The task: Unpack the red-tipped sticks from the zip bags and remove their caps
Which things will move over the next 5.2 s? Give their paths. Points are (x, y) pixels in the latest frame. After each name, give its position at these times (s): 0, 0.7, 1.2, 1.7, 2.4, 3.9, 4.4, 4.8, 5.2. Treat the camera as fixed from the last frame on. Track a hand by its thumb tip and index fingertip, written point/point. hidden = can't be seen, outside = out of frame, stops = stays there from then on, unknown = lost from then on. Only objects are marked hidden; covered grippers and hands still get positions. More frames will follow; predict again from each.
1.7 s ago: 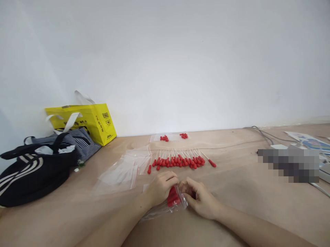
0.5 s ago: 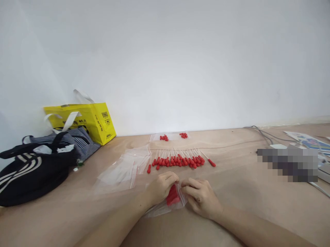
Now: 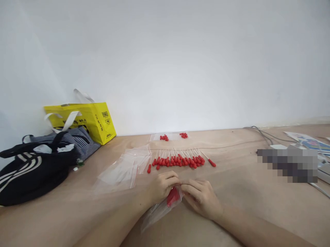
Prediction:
clear zip bag: (164, 207) (168, 211) (166, 213) (165, 212) (165, 219) (176, 194) (180, 193) stops
small bunch of red-tipped sticks: hidden hidden hidden hidden hidden (185, 187) (194, 184) (219, 150) (211, 156)
bunch of red-tipped sticks: (171, 199) (174, 202) (174, 204) (173, 203) (172, 209) (178, 191) stops
left hand: (175, 182)/(181, 188) (176, 185)/(179, 194) (178, 187)/(180, 195) (180, 188)/(186, 187) (178, 190)/(175, 199) (173, 206)/(177, 184) stops
right hand: (185, 191)/(180, 193) (189, 191)/(185, 195) (185, 195)/(186, 200) (188, 191)/(185, 194) (189, 195)/(188, 203) (189, 203)/(187, 193) (198, 185)/(200, 179) (222, 152)/(228, 153) (209, 158)/(213, 158)

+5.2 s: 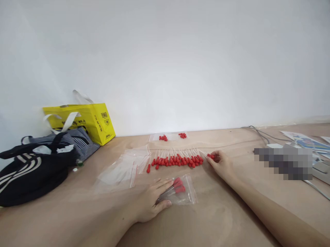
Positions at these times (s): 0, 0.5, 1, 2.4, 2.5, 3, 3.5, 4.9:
small bunch of red-tipped sticks: (209, 156) (208, 160) (205, 161) hidden hidden hidden hidden hidden
bunch of red-tipped sticks: (176, 187) (176, 187) (176, 187) (192, 184) (193, 181) (208, 164) (213, 156) (210, 161)
right hand: (207, 157)/(211, 157) (207, 158)/(209, 159) (190, 187)/(193, 189) (195, 186)/(194, 180) (195, 184)/(194, 177) (210, 159)/(212, 159) (213, 153)/(215, 154) (197, 170)/(197, 171)

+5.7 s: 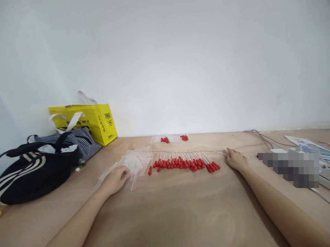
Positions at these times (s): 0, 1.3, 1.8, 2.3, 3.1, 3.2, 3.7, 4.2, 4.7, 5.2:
red cap: hidden (178, 191) (178, 191) (179, 186) (179, 187) (179, 187) (173, 183) (165, 176) hidden hidden
clear stick: (221, 152) (176, 180) (184, 189) (184, 184) (184, 187) (184, 187) (188, 178) (192, 173) (194, 177) (193, 178)
left hand: (130, 171)/(128, 175) (180, 195)/(177, 191) (174, 191)/(174, 195) (179, 190)/(183, 180) (173, 187)/(180, 190) (173, 188)/(180, 190) (170, 182)/(172, 183) (170, 178)/(164, 178) (166, 173)/(164, 174) (188, 167)/(190, 166)
right hand: (228, 153)/(227, 150) (185, 189)/(179, 192) (184, 192)/(179, 187) (188, 185)/(180, 183) (190, 187)/(185, 189) (190, 187)/(185, 189) (197, 180)/(189, 177) (194, 178)/(188, 180) (196, 175)/(192, 177) (202, 169)/(199, 170)

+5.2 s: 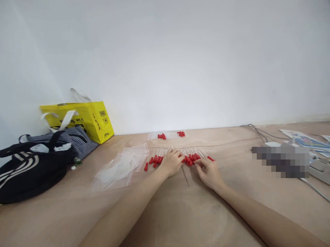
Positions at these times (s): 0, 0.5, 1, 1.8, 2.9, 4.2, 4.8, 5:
red cap: hidden (167, 168) (170, 181) (171, 184) (152, 170) hidden hidden hidden
clear stick: hidden (179, 163) (179, 179) (176, 184) (187, 167) (167, 181) stops
red cap: hidden hidden hidden hidden hidden hidden (160, 169) (170, 176)
clear stick: hidden hidden hidden hidden hidden hidden (173, 161) (180, 170)
left hand: (184, 163)/(185, 162) (164, 171)/(167, 168) (166, 185)/(170, 180) (167, 183)/(172, 185) (153, 173)/(157, 168) (161, 163)/(162, 162) (158, 174)/(160, 171) (166, 181)/(168, 179)
right hand: (197, 164)/(194, 165) (192, 169)/(189, 165) (183, 180)/(177, 179) (181, 181)/(178, 184) (196, 173)/(187, 170) (191, 171)/(192, 177) (187, 175)/(185, 173) (184, 176)/(182, 166)

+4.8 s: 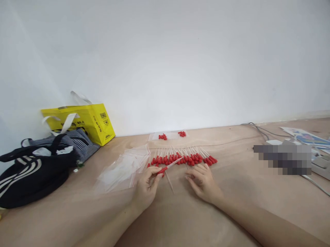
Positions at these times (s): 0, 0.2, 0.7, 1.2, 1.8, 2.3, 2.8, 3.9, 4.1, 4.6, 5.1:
red cap: (162, 170) (172, 176) (173, 185) (173, 186) (161, 175) (154, 167) (149, 170) (152, 169) stops
clear stick: (175, 162) (182, 171) (177, 185) (176, 186) (180, 174) (180, 162) (177, 164) (181, 165) stops
red cap: (149, 165) (149, 165) (149, 165) (149, 165) (149, 165) hidden hidden (142, 167) (160, 180) (172, 181) (174, 183)
clear stick: hidden hidden hidden hidden hidden hidden hidden (147, 156) (174, 173) (179, 179) (179, 182)
left hand: (160, 175)/(162, 172) (168, 182)/(171, 180) (174, 186)/(175, 186) (172, 186)/(175, 190) (160, 177)/(163, 176) (158, 172)/(156, 167) (147, 177)/(152, 169) (143, 171)/(141, 177) (156, 183)/(157, 187) (168, 184)/(170, 184) (171, 184)/(173, 188)
right hand: (189, 176)/(187, 173) (186, 177)/(184, 166) (184, 182)/(180, 184) (185, 184)/(183, 187) (190, 180)/(184, 179) (190, 177)/(179, 169) (187, 178)/(179, 177) (189, 175)/(183, 176) (186, 178)/(181, 169) (181, 180)/(180, 180) (184, 181)/(181, 184)

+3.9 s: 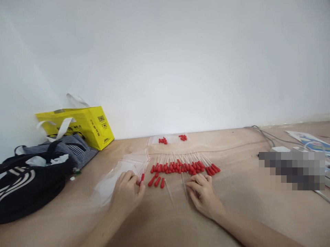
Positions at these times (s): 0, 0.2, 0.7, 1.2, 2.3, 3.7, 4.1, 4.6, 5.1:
red cap: (142, 179) (161, 196) (173, 196) (176, 198) (146, 174) (149, 177) stops
clear stick: (146, 167) (176, 188) (181, 195) (181, 199) (188, 179) hidden (187, 181) stops
red-tipped stick: hidden hidden hidden hidden hidden (167, 179) (180, 189) (181, 197) (181, 199)
left hand: (142, 182)/(141, 189) (157, 197)/(158, 201) (169, 197)/(171, 198) (172, 198)/(175, 202) (150, 176)/(146, 176) (160, 185)/(162, 183) (173, 193)/(177, 189) (178, 196)/(178, 199) (177, 199)/(176, 202)
right hand: (192, 187)/(185, 187) (189, 191)/(183, 181) (184, 193)/(182, 193) (186, 195)/(183, 198) (193, 183)/(185, 181) (189, 189)/(184, 180) (186, 188)/(182, 188) (187, 194)/(184, 196) (187, 197)/(185, 199)

